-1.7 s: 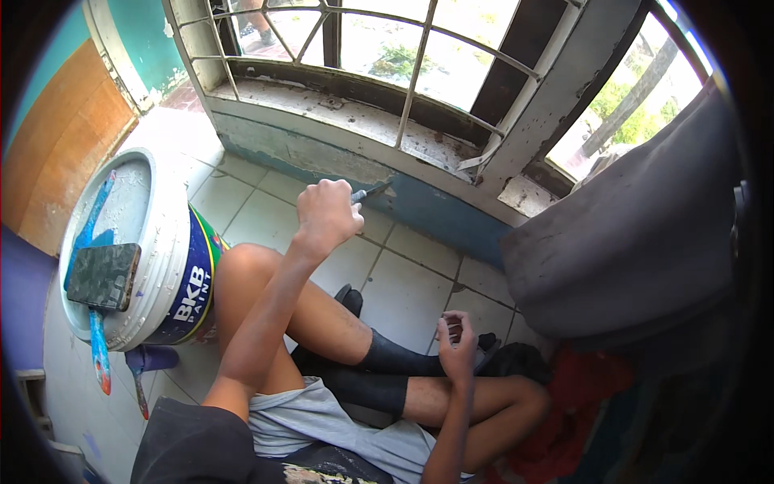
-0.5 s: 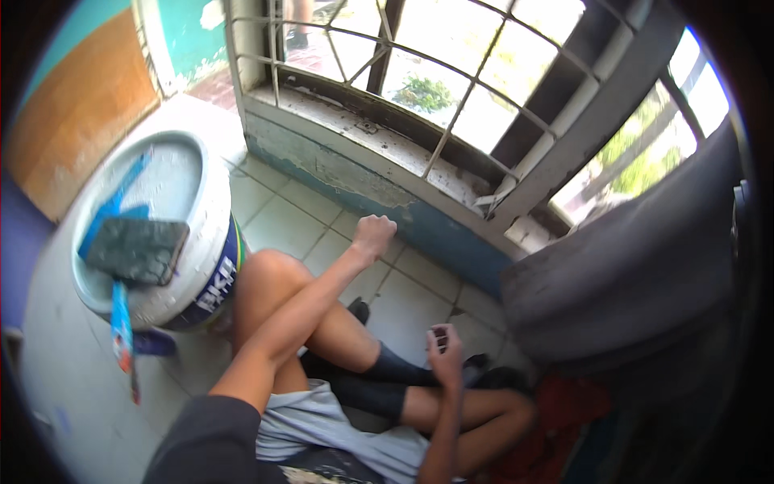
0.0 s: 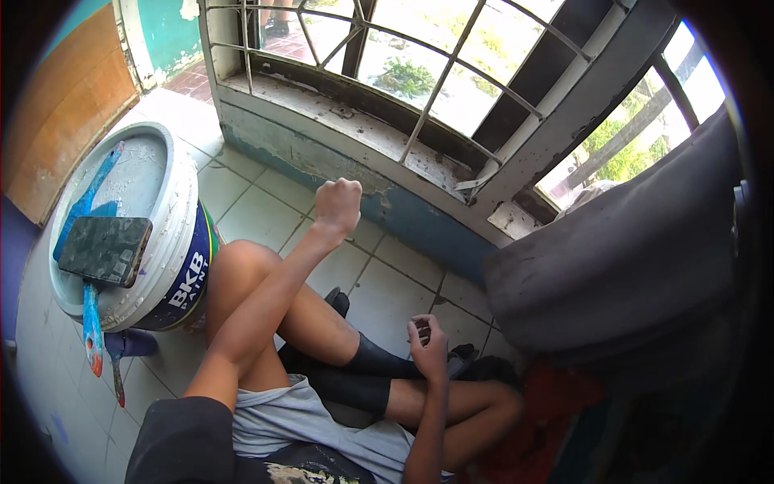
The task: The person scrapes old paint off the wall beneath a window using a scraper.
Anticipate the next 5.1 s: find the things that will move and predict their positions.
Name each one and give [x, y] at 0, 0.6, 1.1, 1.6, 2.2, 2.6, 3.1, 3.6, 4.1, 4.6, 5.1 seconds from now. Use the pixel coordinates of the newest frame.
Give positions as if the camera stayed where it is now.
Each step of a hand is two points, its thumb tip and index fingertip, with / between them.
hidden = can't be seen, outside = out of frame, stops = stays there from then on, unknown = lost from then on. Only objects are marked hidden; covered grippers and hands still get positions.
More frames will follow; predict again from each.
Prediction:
metal paint scraper: hidden hidden [361, 207] [371, 209] [384, 212] [368, 258] [362, 275] [350, 208] [344, 195] [346, 205] [352, 204]
left hand: [346, 201]/[347, 200] [345, 205]/[346, 205] [350, 212]/[353, 211] [357, 216]/[358, 214] [382, 222]/[376, 217] [364, 254]/[359, 234] [350, 274]/[340, 261] [346, 213]/[330, 207] [339, 203]/[316, 205] [342, 211]/[321, 212] [346, 211]/[324, 214]

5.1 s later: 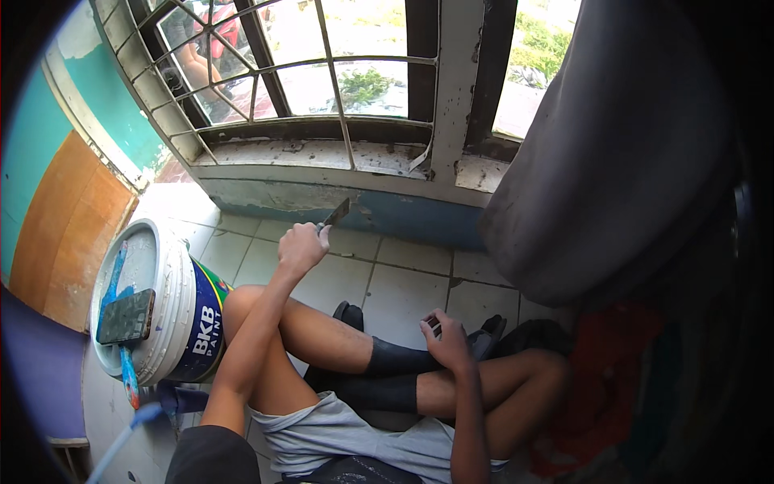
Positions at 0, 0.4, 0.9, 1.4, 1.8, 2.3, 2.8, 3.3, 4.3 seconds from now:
metal paint scraper: [330, 220] [321, 216] [335, 247] [335, 224] [325, 227] [306, 226] [298, 224] [308, 229] [315, 219]
left hand: [326, 229]/[310, 239] [324, 227]/[310, 239] [330, 259]/[326, 261] [340, 226]/[342, 223] [330, 227]/[334, 223] [303, 227]/[308, 228] [289, 216]/[295, 218] [300, 227]/[306, 230] [305, 216]/[309, 218]

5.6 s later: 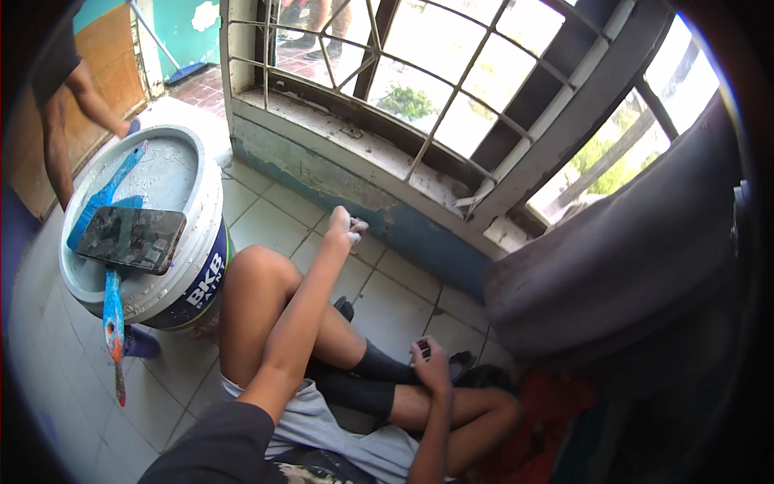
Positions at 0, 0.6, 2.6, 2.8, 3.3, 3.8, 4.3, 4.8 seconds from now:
metal paint scraper: [359, 224] [346, 204] [359, 221] [367, 231] [376, 222] [377, 238] [366, 239] [377, 241]
left hand: [340, 216]/[340, 221] [339, 196]/[343, 201] [360, 218]/[359, 222] [361, 215]/[365, 221] [368, 214]/[372, 220] [373, 228]/[377, 236] [365, 225]/[367, 239] [375, 227]/[377, 237]

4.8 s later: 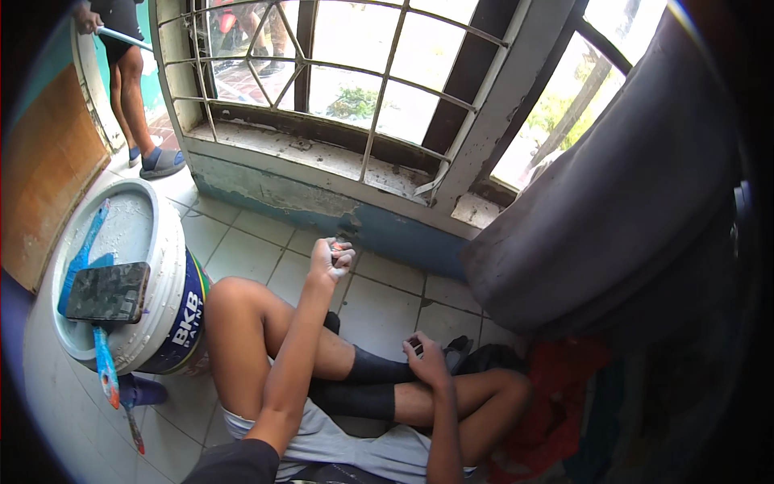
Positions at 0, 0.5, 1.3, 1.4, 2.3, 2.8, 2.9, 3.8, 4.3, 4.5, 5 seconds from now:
metal paint scraper: [340, 246] [338, 224] [360, 233] [356, 229] [370, 241] [360, 236] [367, 246] [363, 236] [357, 231] [349, 237] [360, 230]
left hand: [335, 232]/[338, 241] [330, 221]/[337, 232] [359, 239]/[361, 231] [361, 237]/[362, 229] [374, 247]/[362, 237] [373, 248]/[362, 237] [378, 252]/[371, 240] [370, 241]/[372, 236] [358, 238]/[357, 241] [347, 238]/[347, 238] [365, 239]/[366, 235]

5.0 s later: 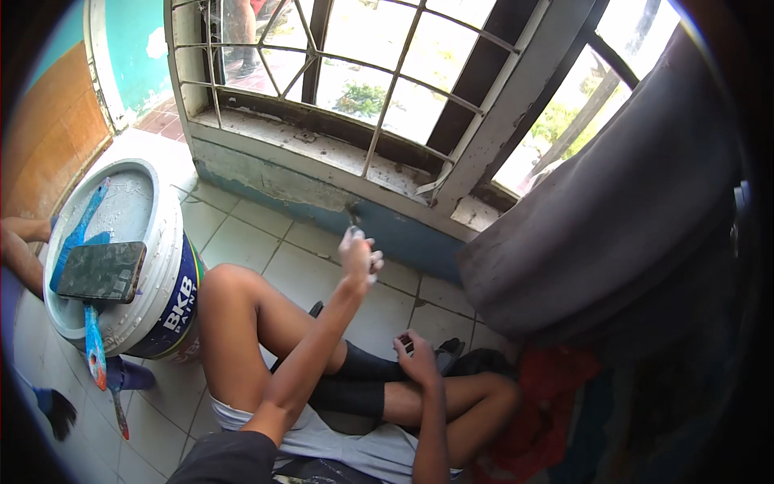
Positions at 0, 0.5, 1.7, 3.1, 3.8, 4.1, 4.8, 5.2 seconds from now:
metal paint scraper: [354, 226] [357, 223] [356, 225] [325, 213] [314, 207] [316, 209] [329, 210] [311, 223]
left hand: [360, 235]/[360, 231] [359, 227]/[361, 232] [360, 231]/[362, 232] [325, 230]/[318, 223] [308, 211]/[302, 204] [310, 212]/[304, 206] [318, 218]/[309, 222] [309, 226]/[299, 223]

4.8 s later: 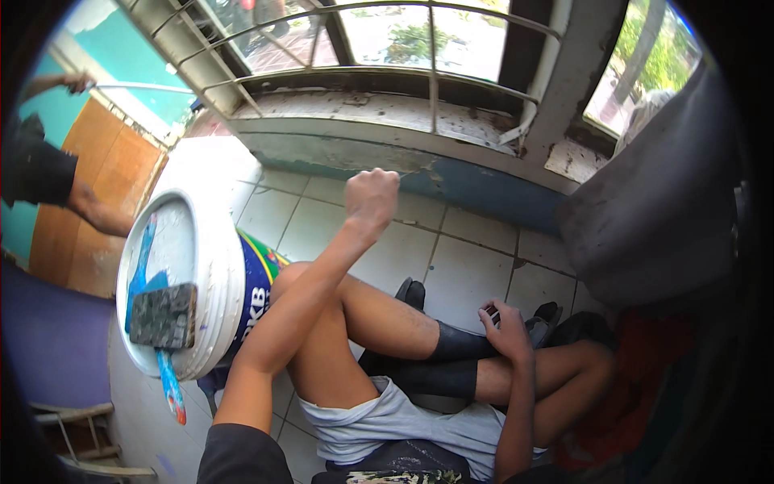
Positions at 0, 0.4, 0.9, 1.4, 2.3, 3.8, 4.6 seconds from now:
metal paint scraper: [403, 175] [386, 194] [383, 186] [391, 174] [390, 182] [399, 173] [392, 181]

